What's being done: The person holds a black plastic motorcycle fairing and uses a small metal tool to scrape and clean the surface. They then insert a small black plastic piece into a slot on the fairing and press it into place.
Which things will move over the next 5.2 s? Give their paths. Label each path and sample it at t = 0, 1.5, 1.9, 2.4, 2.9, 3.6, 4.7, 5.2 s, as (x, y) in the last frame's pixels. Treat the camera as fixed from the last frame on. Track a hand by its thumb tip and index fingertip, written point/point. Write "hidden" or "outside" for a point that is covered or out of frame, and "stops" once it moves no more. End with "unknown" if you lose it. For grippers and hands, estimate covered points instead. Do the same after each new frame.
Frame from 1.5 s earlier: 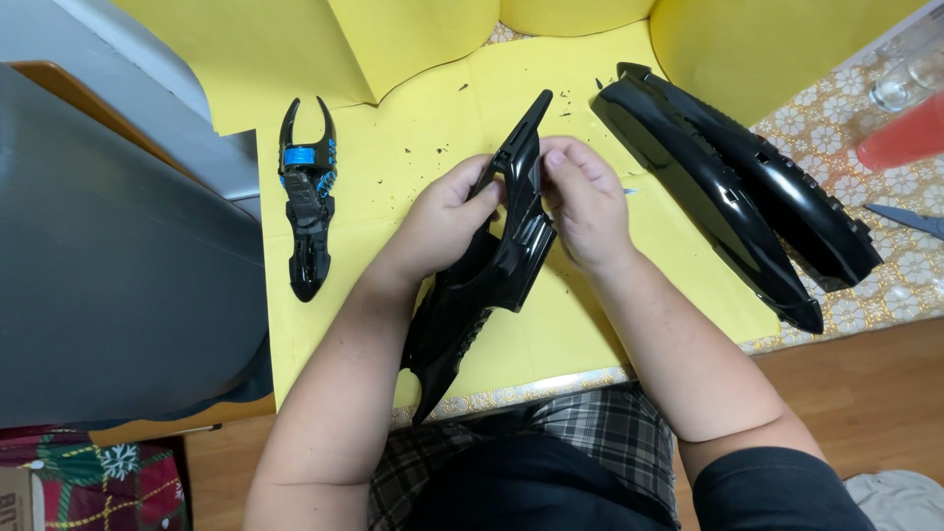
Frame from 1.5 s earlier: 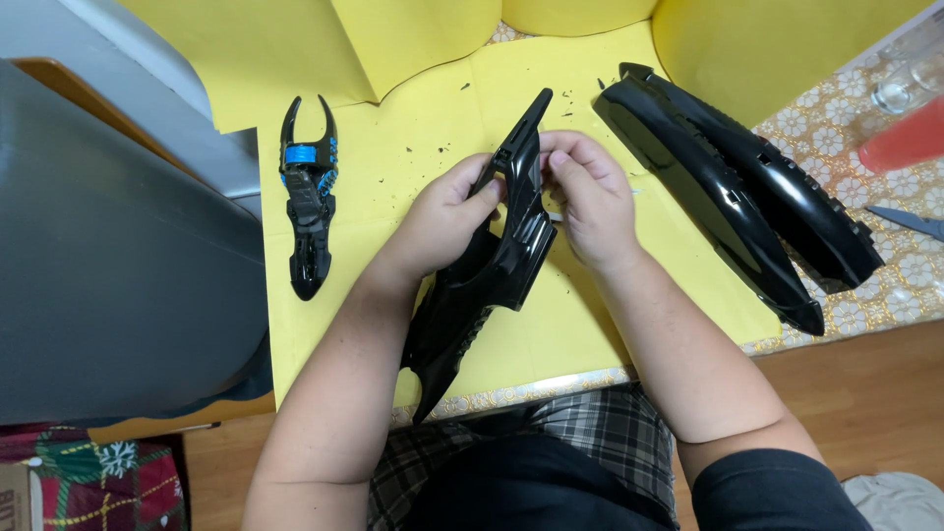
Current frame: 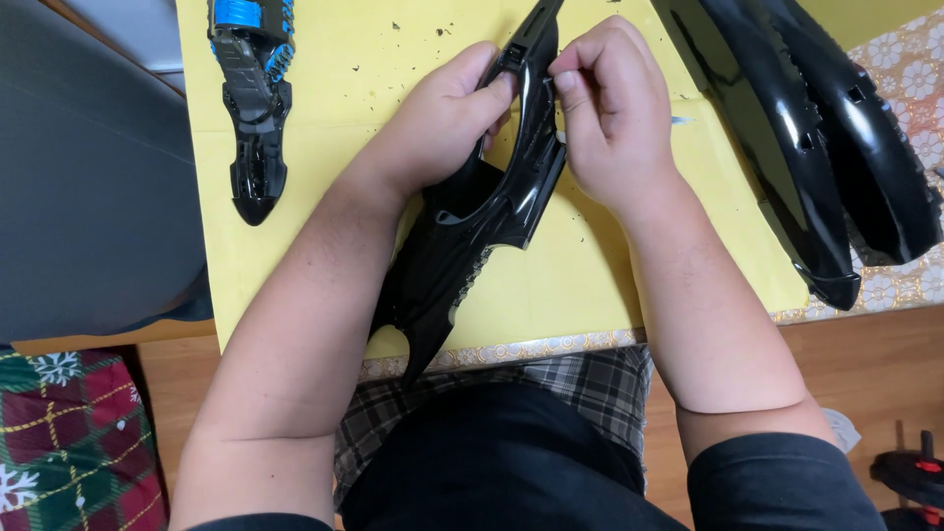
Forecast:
right hand: (571, 70)/(564, 79) (568, 79)/(563, 84) (572, 76)/(566, 84) (567, 80)/(564, 87) (569, 78)/(567, 83) (558, 81)/(558, 96) (571, 77)/(570, 85) (562, 87)/(560, 97)

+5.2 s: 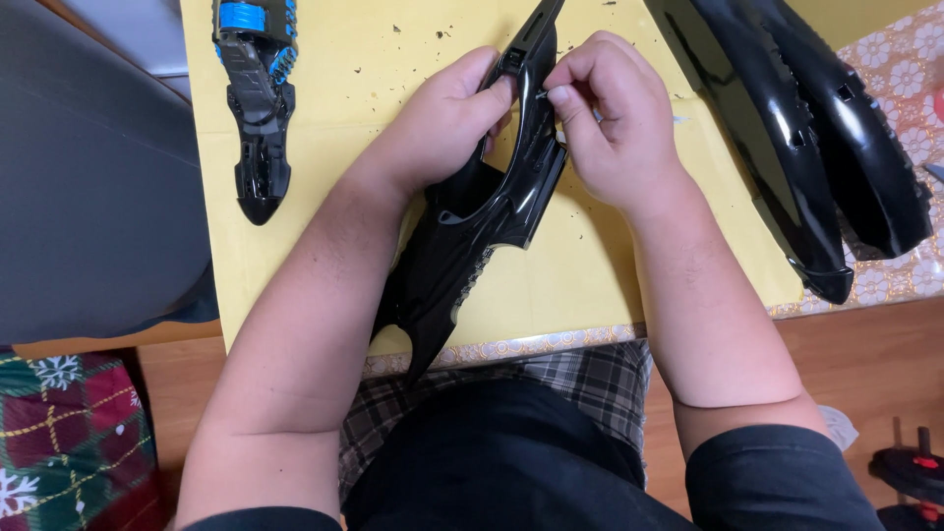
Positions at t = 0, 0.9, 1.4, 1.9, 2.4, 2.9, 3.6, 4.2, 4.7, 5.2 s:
black plastic fairing with a central opening: (481, 214) (482, 213) (482, 212) (483, 210) (485, 220) (472, 198) (473, 198) (471, 195) (480, 209) (482, 216)
small thin metal tool: (543, 93) (550, 84) (547, 90) (599, 111) (565, 91) (599, 118) (565, 95) (568, 96) (557, 106) (543, 109)
left hand: (514, 83)/(502, 104) (514, 83)/(508, 103) (513, 83)/(503, 105) (515, 81)/(506, 107) (520, 80)/(507, 110) (493, 72)/(494, 97) (509, 77)/(513, 98) (511, 71)/(524, 86) (512, 97)/(505, 119) (513, 95)/(510, 118)
right hand: (559, 86)/(558, 96) (568, 79)/(566, 91) (563, 83)/(562, 90) (570, 92)/(575, 92) (570, 96)/(568, 98) (605, 111)/(590, 120) (594, 92)/(580, 96) (578, 124)/(566, 80) (572, 98)/(573, 104) (555, 104)/(557, 109)

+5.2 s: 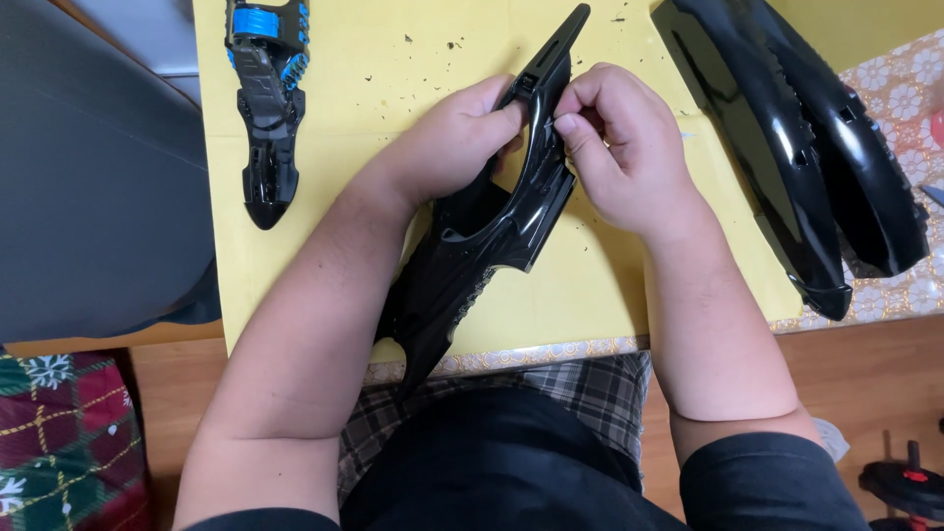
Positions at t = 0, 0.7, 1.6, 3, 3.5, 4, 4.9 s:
small thin metal tool: (555, 122) (549, 128) (548, 125) (548, 126) (544, 134) (546, 134) (540, 146)
right hand: (567, 117)/(568, 123) (563, 123)/(566, 128) (565, 123)/(567, 128) (565, 124)/(568, 128) (558, 131)/(560, 136) (558, 131)/(563, 134) (553, 142)/(556, 146)

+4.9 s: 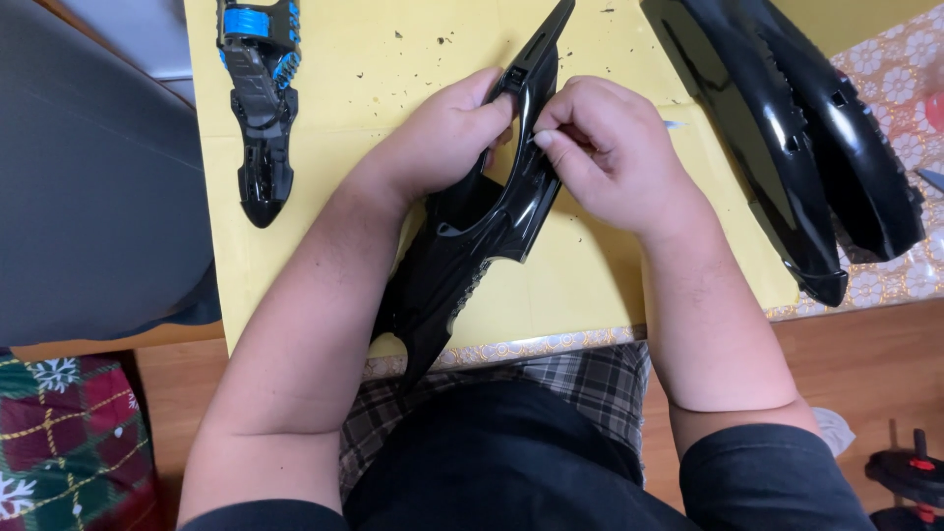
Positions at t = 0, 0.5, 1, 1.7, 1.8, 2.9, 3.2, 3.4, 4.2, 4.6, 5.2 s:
small thin metal tool: (533, 137) (537, 127) (544, 125) (536, 125) (537, 125) (546, 108) (537, 126) (534, 136) (541, 117) (539, 121) (555, 113)
right hand: (546, 134)/(549, 138) (553, 126)/(555, 128) (561, 120)/(564, 128) (549, 125)/(554, 130) (551, 123)/(555, 128) (558, 110)/(562, 118) (550, 124)/(555, 132) (544, 133)/(551, 142) (553, 115)/(557, 123) (548, 122)/(556, 126) (565, 112)/(566, 122)

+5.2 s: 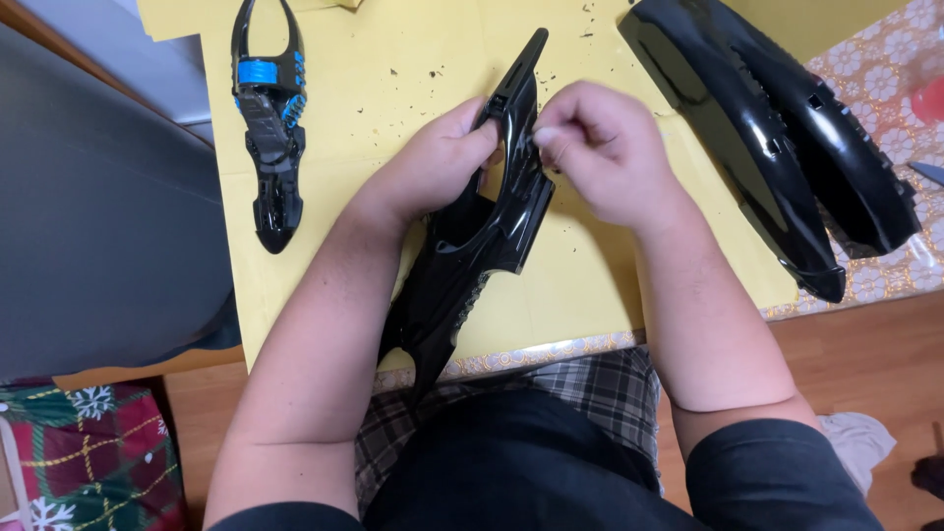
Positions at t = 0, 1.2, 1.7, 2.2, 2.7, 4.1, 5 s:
black plastic fairing with a central opening: (481, 237) (468, 236) (456, 220) (468, 229) stops
small thin metal tool: (534, 134) (608, 134) (590, 106) (531, 127) (532, 133) (525, 149) (529, 142)
left hand: (502, 123)/(501, 143) (481, 111)/(488, 138) (473, 107)/(486, 127) (496, 123)/(500, 151) (495, 117)/(494, 144) (499, 116)/(503, 140) (498, 115)/(502, 140)
right hand: (544, 133)/(545, 142) (599, 135)/(588, 139) (614, 109)/(592, 104) (543, 118)/(535, 125) (547, 125)/(545, 140) (539, 139)/(537, 148) (544, 128)/(543, 144)

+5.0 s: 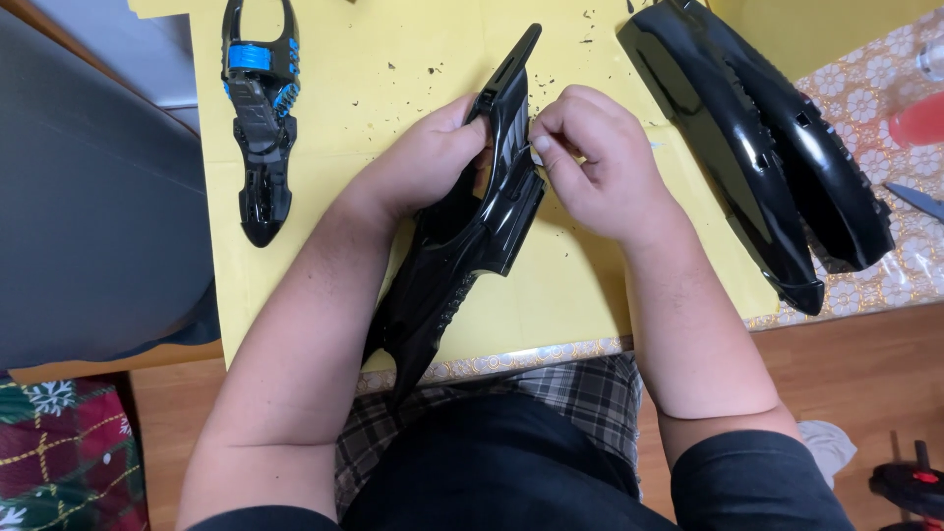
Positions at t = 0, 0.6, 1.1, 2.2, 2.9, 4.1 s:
black plastic fairing with a central opening: (466, 230) (466, 230) (466, 233) (475, 230) (465, 198) (453, 186)
small thin metal tool: (528, 145) (517, 163) (517, 166) (552, 133) (536, 151) (581, 112)
left hand: (498, 116)/(500, 142) (500, 116)/(497, 141) (499, 118)/(502, 141) (485, 110)/(495, 138) (452, 90)/(444, 104) (432, 71)/(454, 64)
right hand: (543, 132)/(542, 148) (535, 152)/(530, 159) (538, 155)/(531, 164) (555, 129)/(563, 110) (515, 134)/(515, 123) (579, 139)/(576, 117)

